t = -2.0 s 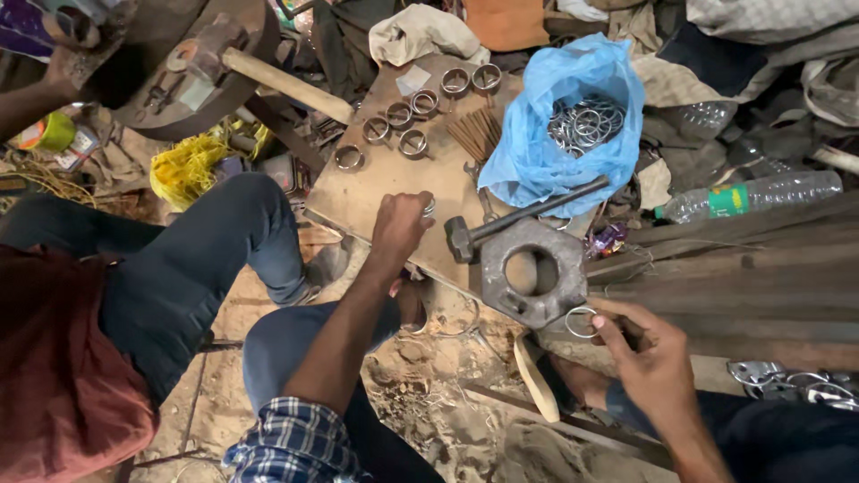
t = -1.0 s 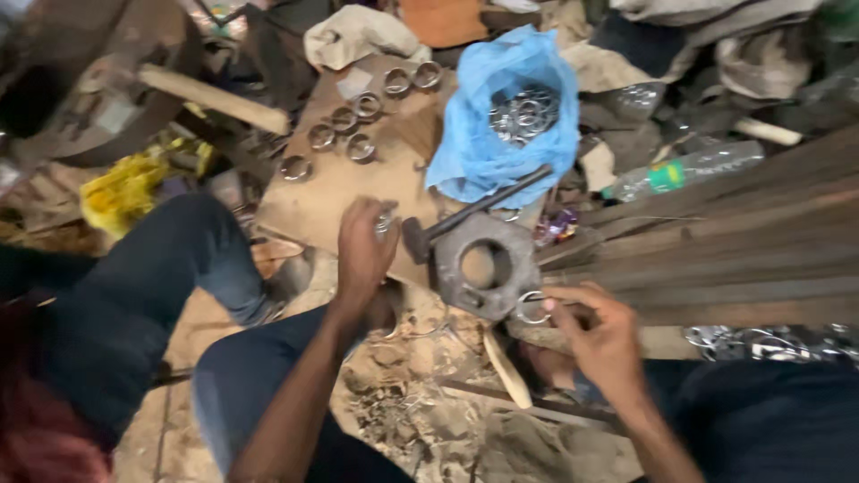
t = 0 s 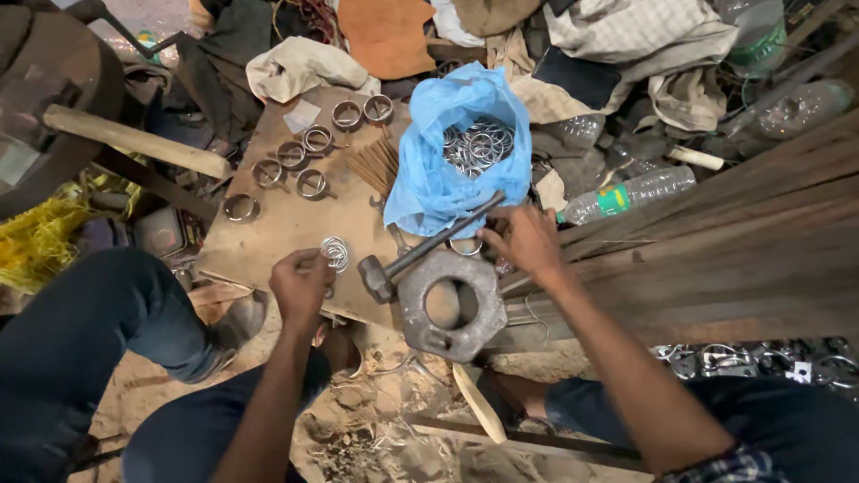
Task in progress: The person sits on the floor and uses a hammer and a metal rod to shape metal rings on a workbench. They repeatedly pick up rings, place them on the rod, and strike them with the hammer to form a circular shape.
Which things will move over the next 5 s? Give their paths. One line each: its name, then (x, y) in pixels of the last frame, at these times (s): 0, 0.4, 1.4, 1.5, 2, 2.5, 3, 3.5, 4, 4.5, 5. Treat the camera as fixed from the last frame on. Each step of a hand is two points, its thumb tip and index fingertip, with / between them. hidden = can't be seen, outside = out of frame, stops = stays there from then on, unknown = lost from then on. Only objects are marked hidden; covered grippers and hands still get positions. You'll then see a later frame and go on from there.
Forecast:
small dark-handled hammer: (420, 251) (420, 251) (420, 251) (420, 251) (420, 251) (414, 242) (421, 225) (451, 271) (451, 274) (442, 266) (419, 291)
wide steel sleeve ring: (466, 244) (470, 243) (423, 347) (398, 380) (311, 383) (261, 400) (236, 417) (349, 332) (388, 311) stops
left hand: (324, 253)/(323, 251) (327, 255)/(323, 249) (423, 422)/(388, 333) (428, 414)/(388, 334) (352, 390)/(320, 347) (321, 428)/(277, 355) (301, 443)/(264, 364) (388, 334)/(342, 300) (415, 316)/(381, 290) stops
right hand: (481, 233)/(492, 221) (480, 235)/(494, 233) (450, 334)/(455, 339) (435, 347)/(439, 353) (449, 235)/(437, 226) (413, 255)/(406, 242) (391, 248)/(394, 233) (435, 302)/(440, 282) (434, 301)/(443, 282) (419, 299)/(422, 280) (396, 310)/(396, 290)

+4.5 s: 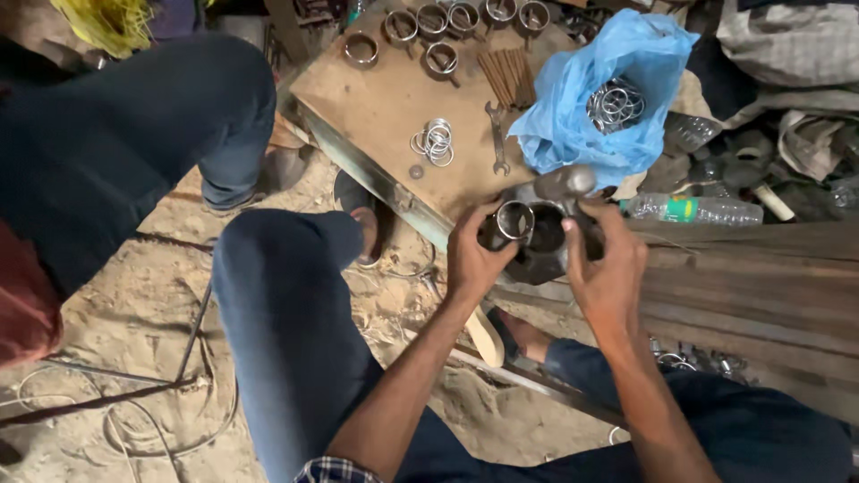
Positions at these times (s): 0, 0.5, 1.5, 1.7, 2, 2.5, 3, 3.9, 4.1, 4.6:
small dark-handled hammer: (580, 208) (548, 221) (551, 242) (557, 243) (539, 247) (558, 249) (565, 249) (573, 230) (568, 241) (564, 210)
right hand: (568, 225)/(579, 209) (544, 226)/(554, 207) (547, 252)/(554, 237) (553, 255)/(563, 238) (537, 259)/(543, 240) (552, 262)/(564, 248) (555, 261)/(566, 249) (564, 250)/(576, 237) (559, 246)/(570, 233) (556, 229)/(564, 210)

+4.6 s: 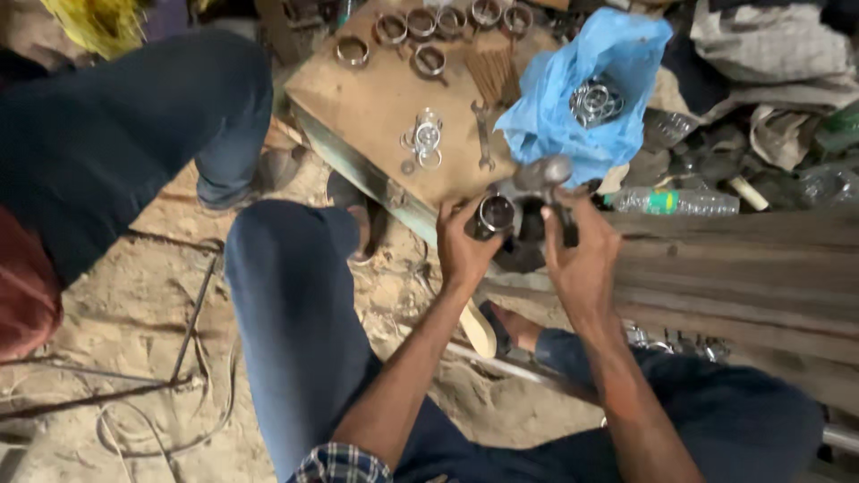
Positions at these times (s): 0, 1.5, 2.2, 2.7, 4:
small dark-handled hammer: (553, 196) (606, 289) stops
wide steel sleeve ring: (495, 215) (510, 300) (511, 307) (508, 299) (512, 308)
left hand: (504, 234)/(485, 198) (500, 301)/(514, 279) (509, 329)/(516, 282) (511, 311)/(514, 277) (520, 317)/(520, 279)
right hand: (545, 215)/(553, 196) (522, 294)/(528, 282) (532, 297)/(535, 287) (527, 290)/(532, 285) (531, 295)/(539, 286)

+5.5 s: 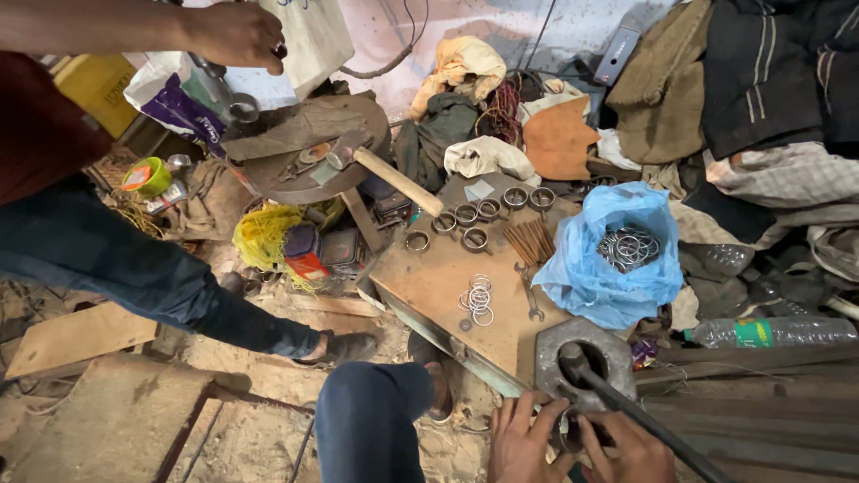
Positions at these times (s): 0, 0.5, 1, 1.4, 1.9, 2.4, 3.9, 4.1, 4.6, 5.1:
right hand: (583, 440)/(585, 415) (596, 461)/(578, 418) (587, 435)/(589, 415) (587, 442)/(590, 414) (578, 420)/(583, 408) (576, 425)/(585, 417) stops

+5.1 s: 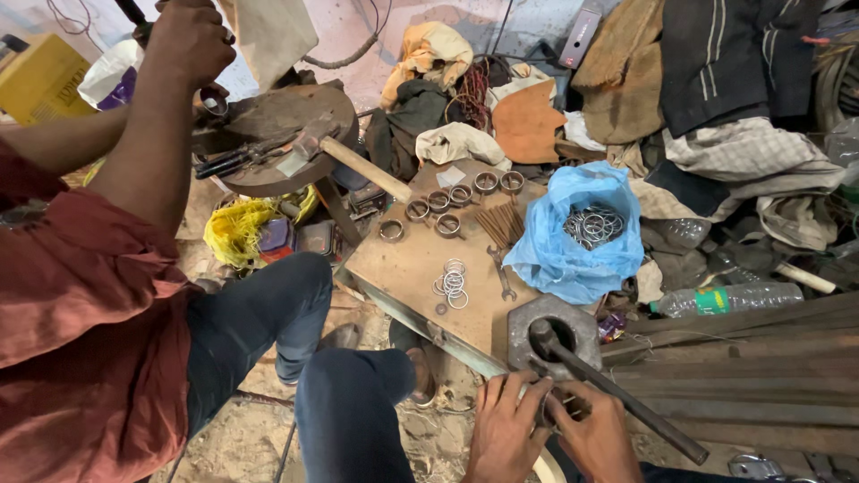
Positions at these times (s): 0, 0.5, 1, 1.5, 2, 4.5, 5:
wide steel sleeve ring: (550, 408) (550, 407) (549, 404) (549, 405) (547, 401) hidden (484, 355)
left hand: (543, 434)/(547, 380) (545, 430)/(548, 380) (546, 427)/(548, 379) (546, 426)/(548, 378) (542, 429)/(547, 376) (509, 365)/(513, 347) (489, 367)/(491, 347)

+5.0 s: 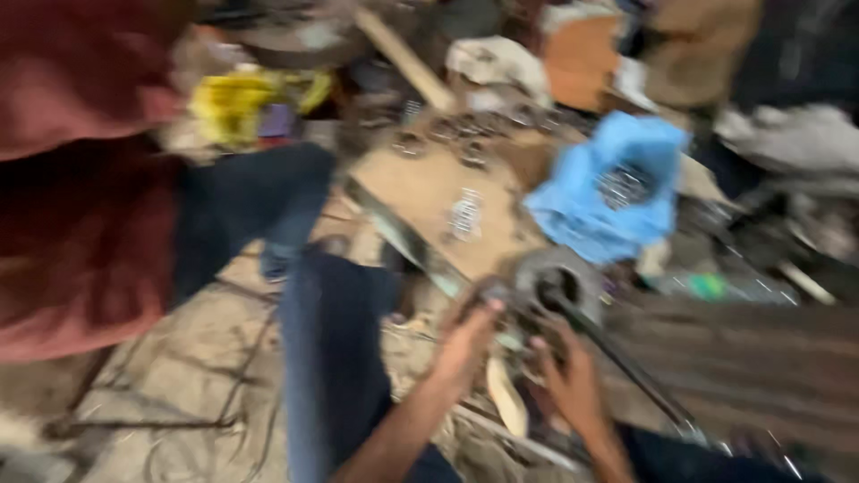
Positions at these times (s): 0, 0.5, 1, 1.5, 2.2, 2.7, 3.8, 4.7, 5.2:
wide steel sleeve ring: (494, 297) (508, 297) (511, 303) (485, 289) (475, 284) (464, 275) (477, 290) (535, 336) (571, 374)
thin silver ring: hidden (476, 229) (476, 229) (476, 229) (476, 229) (476, 229) (496, 241) (562, 354) (580, 378)
short rusty metal rod: hidden hidden hidden hidden hidden hidden hidden (640, 335) (657, 381)
left hand: (498, 309)/(501, 291) (489, 299)/(506, 283) (494, 303)/(509, 290) (471, 289)/(481, 277) (464, 286)/(469, 271) (458, 278)/(455, 264) (457, 291)/(461, 280) (524, 337)/(531, 319) (565, 369)/(575, 354)
right hand: (543, 345)/(543, 325) (543, 348)/(541, 357) (528, 358)/(525, 351) (527, 258)/(522, 244) (534, 163)/(539, 162) (545, 149)/(547, 160) (503, 225)/(506, 221) (576, 355)/(592, 356) (594, 376)/(610, 387)

